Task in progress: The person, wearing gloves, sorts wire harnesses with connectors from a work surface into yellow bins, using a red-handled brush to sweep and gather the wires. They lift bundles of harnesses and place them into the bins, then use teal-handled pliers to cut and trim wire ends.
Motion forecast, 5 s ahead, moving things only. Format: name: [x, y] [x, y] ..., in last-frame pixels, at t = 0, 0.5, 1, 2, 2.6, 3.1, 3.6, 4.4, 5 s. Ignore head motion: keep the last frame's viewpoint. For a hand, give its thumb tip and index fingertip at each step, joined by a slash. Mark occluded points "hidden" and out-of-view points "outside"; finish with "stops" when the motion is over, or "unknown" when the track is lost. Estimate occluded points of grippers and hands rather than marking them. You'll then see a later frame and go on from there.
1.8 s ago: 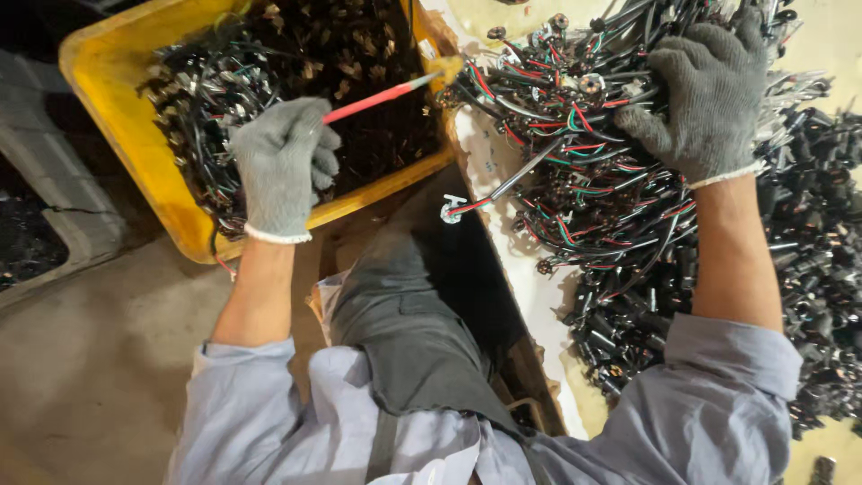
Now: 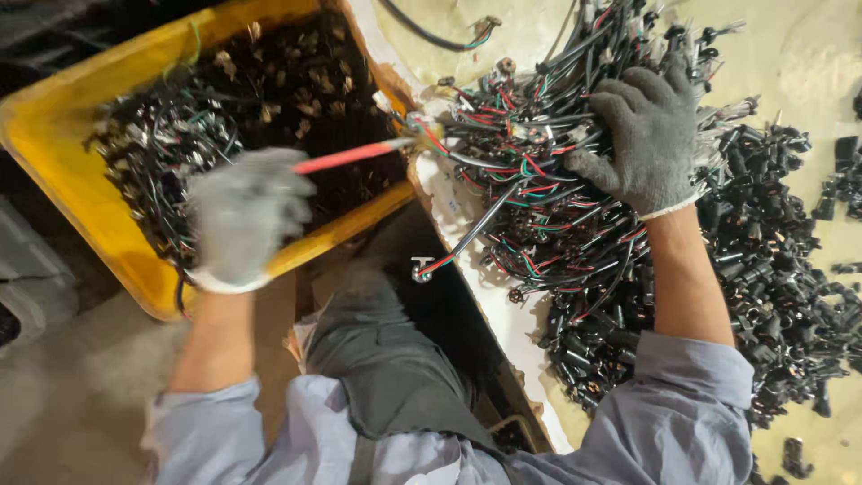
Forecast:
teal-handled pliers: hidden outside outside outside outside outside outside [713, 471] [562, 277]
right hand: [557, 162]/[597, 105] [542, 195]/[593, 142] [506, 358]/[525, 345] [644, 245]/[627, 250] [621, 380]/[627, 379] [582, 473]/[609, 474] outside [632, 434]/[651, 430] [514, 301]/[531, 300]

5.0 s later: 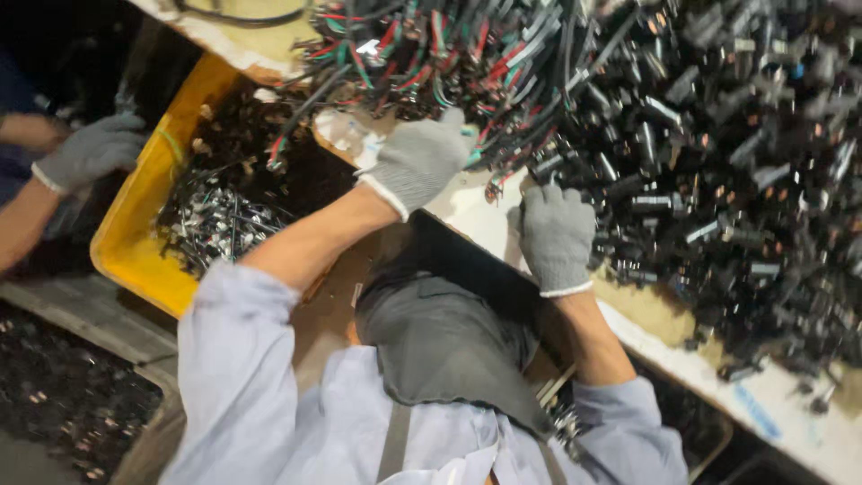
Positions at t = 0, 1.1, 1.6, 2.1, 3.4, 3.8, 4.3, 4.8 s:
teal-handled pliers: [466, 141] [457, 185] [478, 205] [463, 192] [500, 197] [468, 181] [490, 200] [503, 204]
black ignition switch barrel: hidden [573, 284] [564, 222] hidden [567, 280] [567, 278] [514, 276] [538, 260]
black wire harness: hidden [510, 156] [510, 156] [518, 156] [525, 154] [525, 154] [521, 191] [538, 180]
left hand: [459, 146]/[457, 140] [461, 208]/[457, 190] [495, 234]/[485, 222] [496, 216]/[499, 211] [504, 216]/[506, 203] [492, 205]/[505, 176] [500, 246]/[514, 211] [523, 244]/[536, 222]
right hand: [517, 209]/[532, 200] [554, 269]/[570, 263] [539, 215]/[543, 218] [525, 189]/[525, 193] [542, 263]/[551, 262] [538, 257]/[548, 255] [480, 301]/[512, 253] [499, 269]/[525, 235]

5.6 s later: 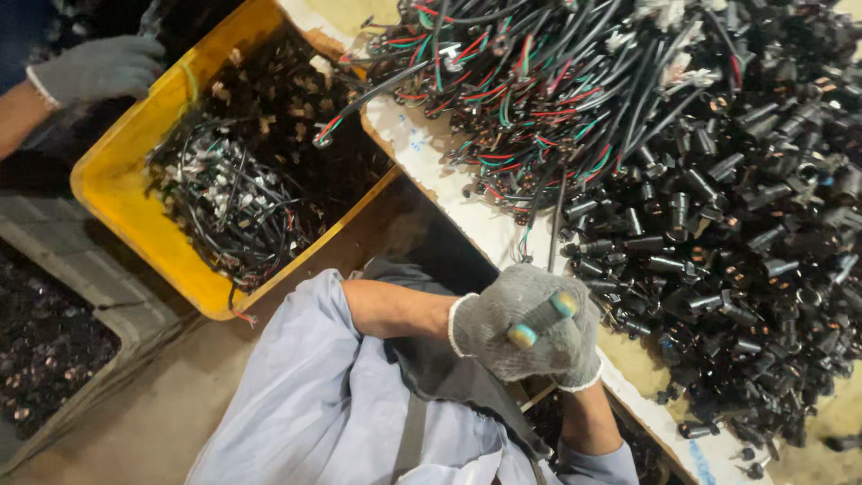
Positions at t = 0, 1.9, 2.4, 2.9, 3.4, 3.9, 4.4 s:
teal-handled pliers: [541, 319] hidden [458, 7] [496, 153] [528, 271] [465, 236] [465, 235]
black ignition switch barrel: hidden hidden hidden hidden [678, 299] [531, 334] [523, 320]
black wire harness: hidden [534, 204] [534, 204] [534, 204] [534, 204] [512, 203] [536, 211]
right hand: [514, 306]/[528, 295] [488, 314]/[497, 292] [540, 297]/[554, 284] [553, 223]/[552, 211] [688, 309]/[670, 274] [511, 326]/[518, 324] [496, 305]/[518, 300]

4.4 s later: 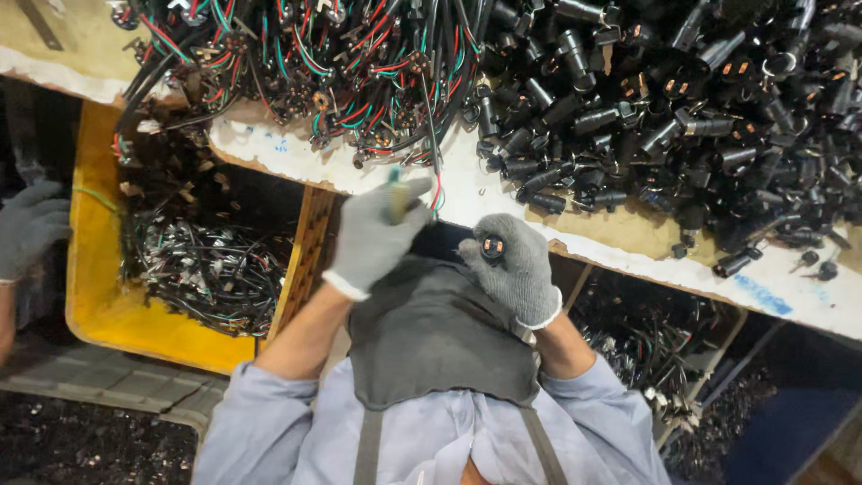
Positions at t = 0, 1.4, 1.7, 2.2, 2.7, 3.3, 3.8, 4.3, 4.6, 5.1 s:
teal-handled pliers: [395, 199] [330, 356] [420, 462] [392, 170] [414, 175] [378, 200] [431, 200] [410, 335] [472, 430] [381, 182]
black wire harness: [432, 141] [407, 211] [368, 231] hidden hidden hidden hidden hidden hidden hidden
black ignition switch barrel: hidden hidden hidden hidden [579, 178] [488, 248] [479, 240] hidden hidden hidden
black wire harness: hidden hidden hidden [450, 103] [449, 125] [443, 126] [460, 141] [427, 209] [359, 260] hidden
left hand: [422, 213]/[424, 186] [367, 409]/[380, 397] [424, 449]/[442, 449] [407, 181]/[404, 166] [411, 190]/[419, 171] [430, 218]/[433, 174] [460, 227]/[468, 186] [461, 355]/[469, 326] [467, 422]/[496, 398] [399, 187]/[403, 173]
right hand: [460, 248]/[478, 231] [436, 295]/[442, 281] [429, 310]/[431, 289] [502, 196]/[511, 172] [554, 192]/[554, 150] [454, 261]/[476, 233] [451, 276]/[465, 227] [439, 302]/[443, 275] [420, 332]/[417, 299] [517, 227]/[536, 212]

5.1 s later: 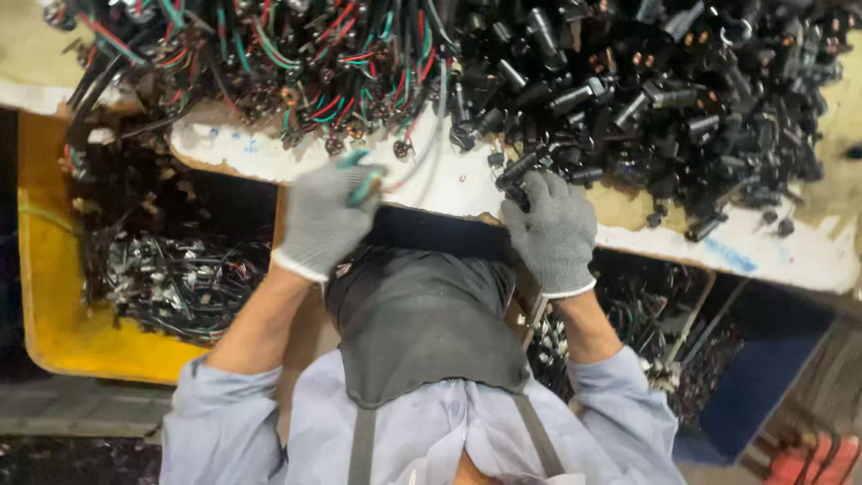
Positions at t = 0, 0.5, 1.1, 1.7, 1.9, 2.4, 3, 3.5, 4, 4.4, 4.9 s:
teal-handled pliers: [358, 176] [406, 174] [407, 227] [417, 345] [460, 261] [361, 138] [390, 139] [403, 206] [432, 373] [362, 120] [384, 158]
black ignition switch barrel: [523, 193] [545, 189] [472, 251] hidden hidden hidden hidden hidden hidden hidden hidden
black wire harness: [438, 128] [447, 121] [486, 198] [415, 212] [319, 224] hidden hidden hidden hidden hidden hidden
black ignition switch barrel: hidden hidden hidden hidden hidden hidden [478, 217] [454, 239] hidden hidden hidden
black wire harness: hidden hidden hidden hidden hidden [422, 96] [424, 93] [440, 150] [401, 211] hidden hidden
left hand: [378, 179]/[380, 165] [395, 198]/[406, 182] [446, 252]/[448, 212] [460, 361]/[476, 337] [472, 274]/[480, 248] [387, 161]/[381, 145] [405, 149]/[399, 127] [430, 233]/[437, 189] [481, 356]/[477, 343] [386, 130]/[360, 117] [398, 178]/[396, 155]
right hand: [499, 210]/[516, 194] [544, 197]/[530, 173] [460, 269]/[466, 237] [431, 289]/[426, 271] [425, 307]/[432, 276] [456, 126]/[479, 127] [458, 213]/[469, 198] [426, 267]/[443, 226] [436, 306]/[430, 283] [446, 280]/[433, 267] [455, 91]/[484, 84]

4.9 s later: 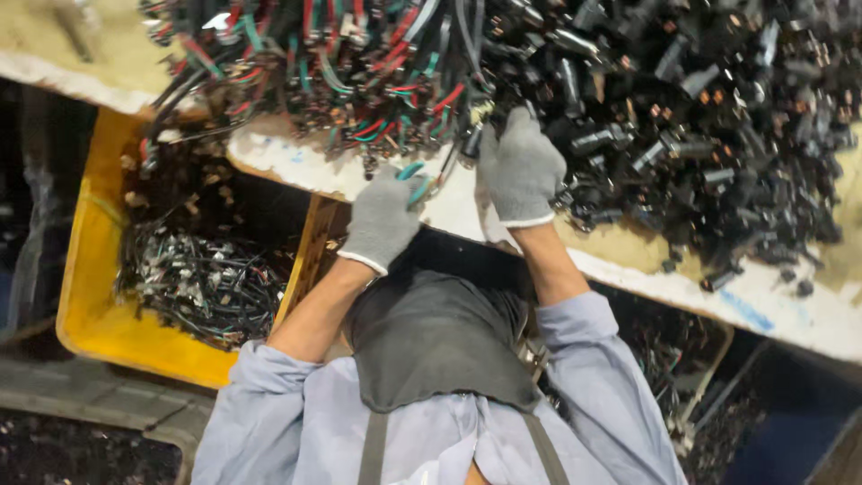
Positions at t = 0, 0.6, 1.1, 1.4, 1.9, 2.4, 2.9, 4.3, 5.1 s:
teal-handled pliers: [412, 183] [457, 163] [454, 210] [467, 205] [534, 306] [437, 89] [449, 104] [432, 183] [294, 253]
black ignition switch barrel: hidden [539, 218] [501, 248] [509, 236] hidden hidden hidden hidden hidden
black wire harness: [461, 121] [489, 79] [507, 167] [506, 156] [453, 191] hidden hidden hidden hidden
black ignition switch barrel: [473, 141] [473, 141] [473, 141] [473, 141] [473, 141] [485, 129] [559, 146] [505, 242] [464, 273]
black wire harness: hidden hidden hidden hidden hidden hidden hidden [434, 135] [464, 184]
left hand: [423, 203]/[423, 181] [459, 193]/[448, 174] [486, 251]/[494, 223] [483, 226]/[489, 200] [522, 279]/[533, 262] [442, 114]/[433, 112] [445, 118]/[441, 112] [441, 212]/[429, 183] [427, 295]/[439, 279]
right hand: [485, 129]/[512, 125] [506, 208]/[532, 198] [468, 277]/[477, 213] [476, 240]/[483, 220] [448, 287]/[451, 259] [474, 145]/[503, 139] [537, 142]/[556, 124] [479, 239]/[495, 233] [438, 295]/[452, 267]

